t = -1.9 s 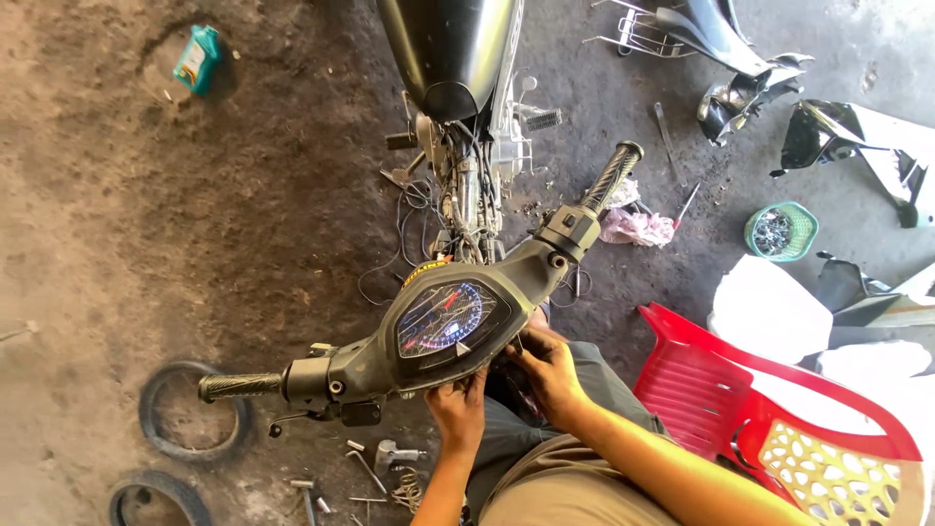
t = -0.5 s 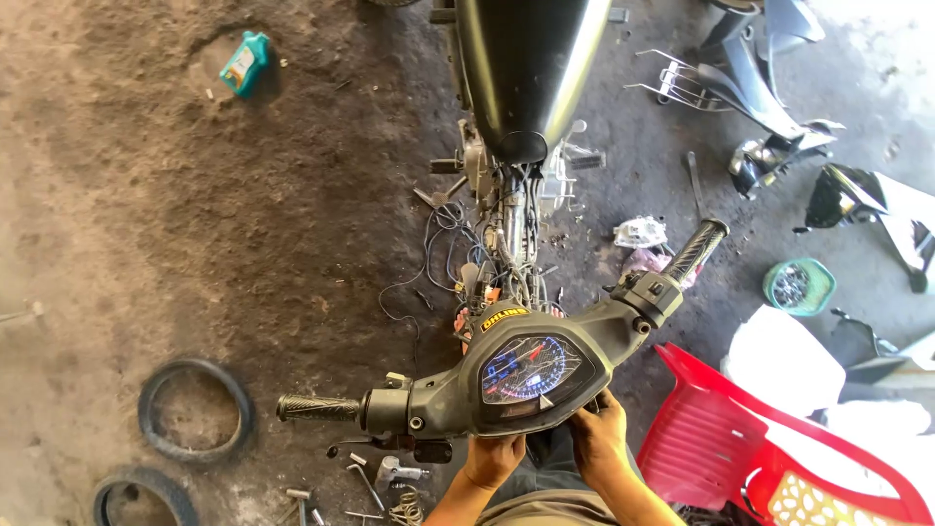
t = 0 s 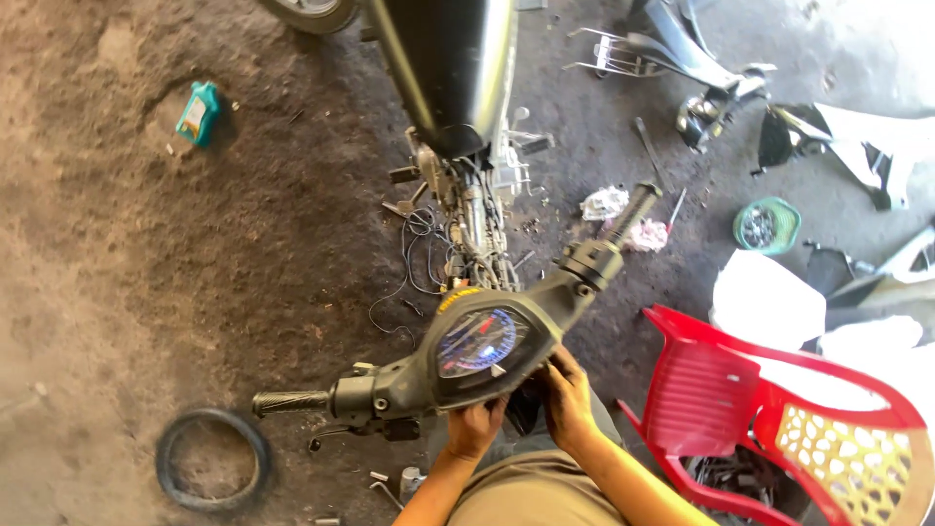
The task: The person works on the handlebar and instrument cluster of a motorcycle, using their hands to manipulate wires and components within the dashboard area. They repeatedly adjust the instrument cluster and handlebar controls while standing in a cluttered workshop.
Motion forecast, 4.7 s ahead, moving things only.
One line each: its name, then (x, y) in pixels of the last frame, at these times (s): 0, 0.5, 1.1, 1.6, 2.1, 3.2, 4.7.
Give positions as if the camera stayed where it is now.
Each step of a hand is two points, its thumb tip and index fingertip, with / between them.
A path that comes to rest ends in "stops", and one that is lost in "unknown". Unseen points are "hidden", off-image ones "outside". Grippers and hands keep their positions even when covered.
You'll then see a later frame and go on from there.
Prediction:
motorcycle handlebar with instrument cluster: (478, 343) (471, 340) (462, 338) (457, 337) (460, 333) stops
wire bundle with black connector: hidden (540, 357) (531, 353) (518, 367) stops
left hand: (506, 389)/(494, 370) (521, 375)/(515, 372) (512, 374)/(510, 368) (502, 380)/(501, 373) (502, 381)/(500, 371) (508, 377)/(506, 369) (496, 379)/(496, 370)
right hand: (541, 360)/(533, 345) (562, 364)/(556, 349) (548, 358)/(550, 347) (530, 380)/(525, 365) (545, 372)/(535, 362) (538, 373)/(529, 361) (541, 378)/(531, 370)

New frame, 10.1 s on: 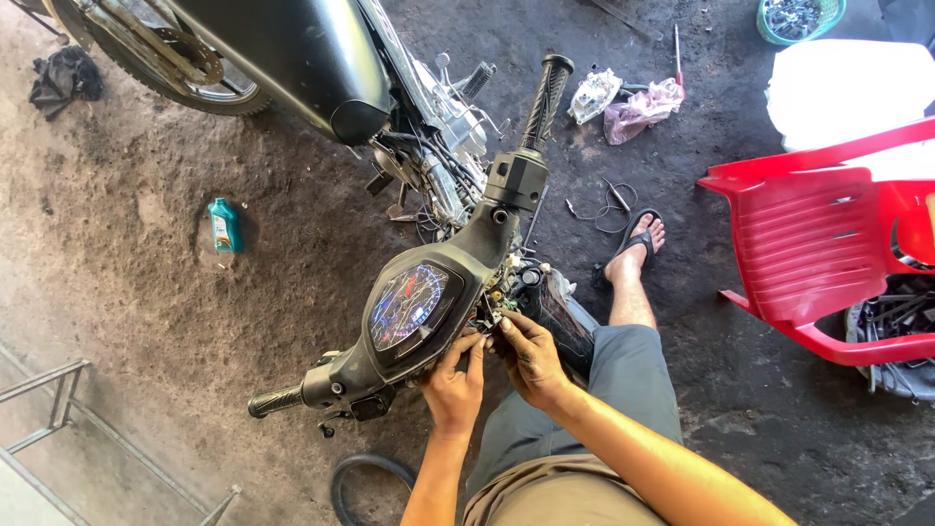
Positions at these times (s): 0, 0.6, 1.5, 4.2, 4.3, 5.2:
wire bundle with black connector: (492, 320) (493, 319) (485, 333) (507, 284) (484, 332) (489, 319)
right hand: (506, 323)/(494, 314) (507, 321)/(495, 311) (493, 349)/(493, 325) (508, 311)/(500, 287) stops

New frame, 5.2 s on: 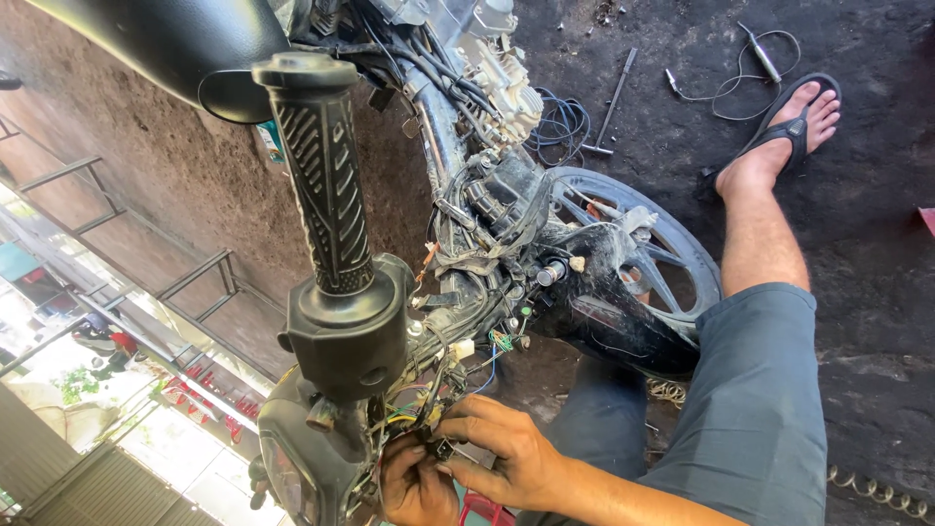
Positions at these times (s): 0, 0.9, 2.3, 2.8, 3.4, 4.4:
motorcycle handlebar with instrument cluster: (289, 470) (289, 470) outside outside outside outside
wire bundle with black connector: (440, 444) (428, 448) outside outside outside hidden
left hand: (425, 452)/(419, 448) (437, 444)/(428, 440) (395, 523)/(391, 504) (410, 500)/(417, 464) outside outside
right hand: (449, 471)/(441, 433) (451, 454)/(449, 431) (429, 487)/(426, 464) (430, 488)/(436, 463) outside (791, 246)/(779, 228)

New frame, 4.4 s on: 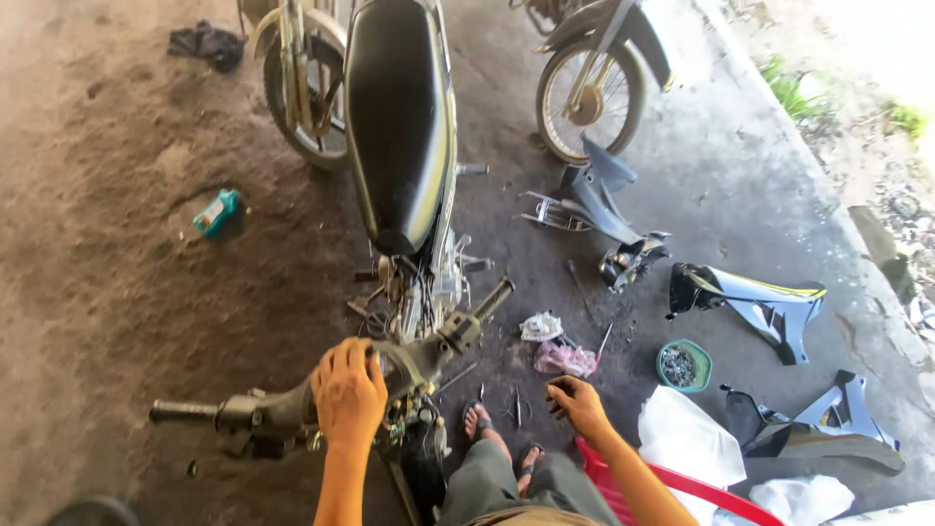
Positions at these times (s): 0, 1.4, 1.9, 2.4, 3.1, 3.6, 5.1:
motorcycle handlebar with instrument cluster: (355, 373) (368, 375) (349, 338) (354, 342) (351, 337) (349, 340) (356, 361)
left hand: (377, 356)/(366, 340) (495, 261)/(490, 268) (467, 227)/(466, 233) (467, 229)/(466, 234) (469, 223)/(468, 229) (468, 224)/(467, 231) (482, 234)/(482, 244)
right hand: (551, 385)/(547, 387) (476, 168)/(480, 171) (479, 212)/(477, 200) (476, 207)/(470, 197) (483, 206)/(478, 202) (482, 211)/(485, 211) unknown

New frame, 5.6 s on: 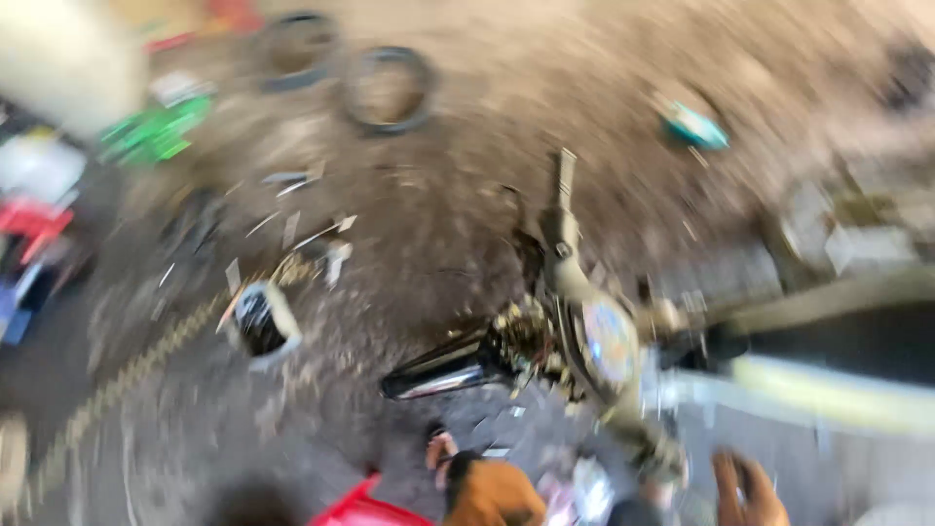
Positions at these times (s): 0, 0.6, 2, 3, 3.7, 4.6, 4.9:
motorcycle handlebar with instrument cluster: (606, 343) (593, 345) (576, 338) stops
wire bundle with black connector: (523, 343) (508, 343) (533, 369) (536, 370) (550, 383) stops
left hand: (508, 471)/(503, 473) (497, 359)/(498, 351) (530, 350)/(531, 352) (527, 354)/(536, 355) (541, 366)/(547, 362) (538, 361)/(547, 353) (536, 358)/(546, 351)
right hand: (710, 487)/(712, 475) (665, 455)/(671, 448) (515, 393)/(522, 387) (527, 379)/(533, 378) (544, 377)/(545, 373) (552, 380)/(552, 372) (547, 378)/(552, 370)

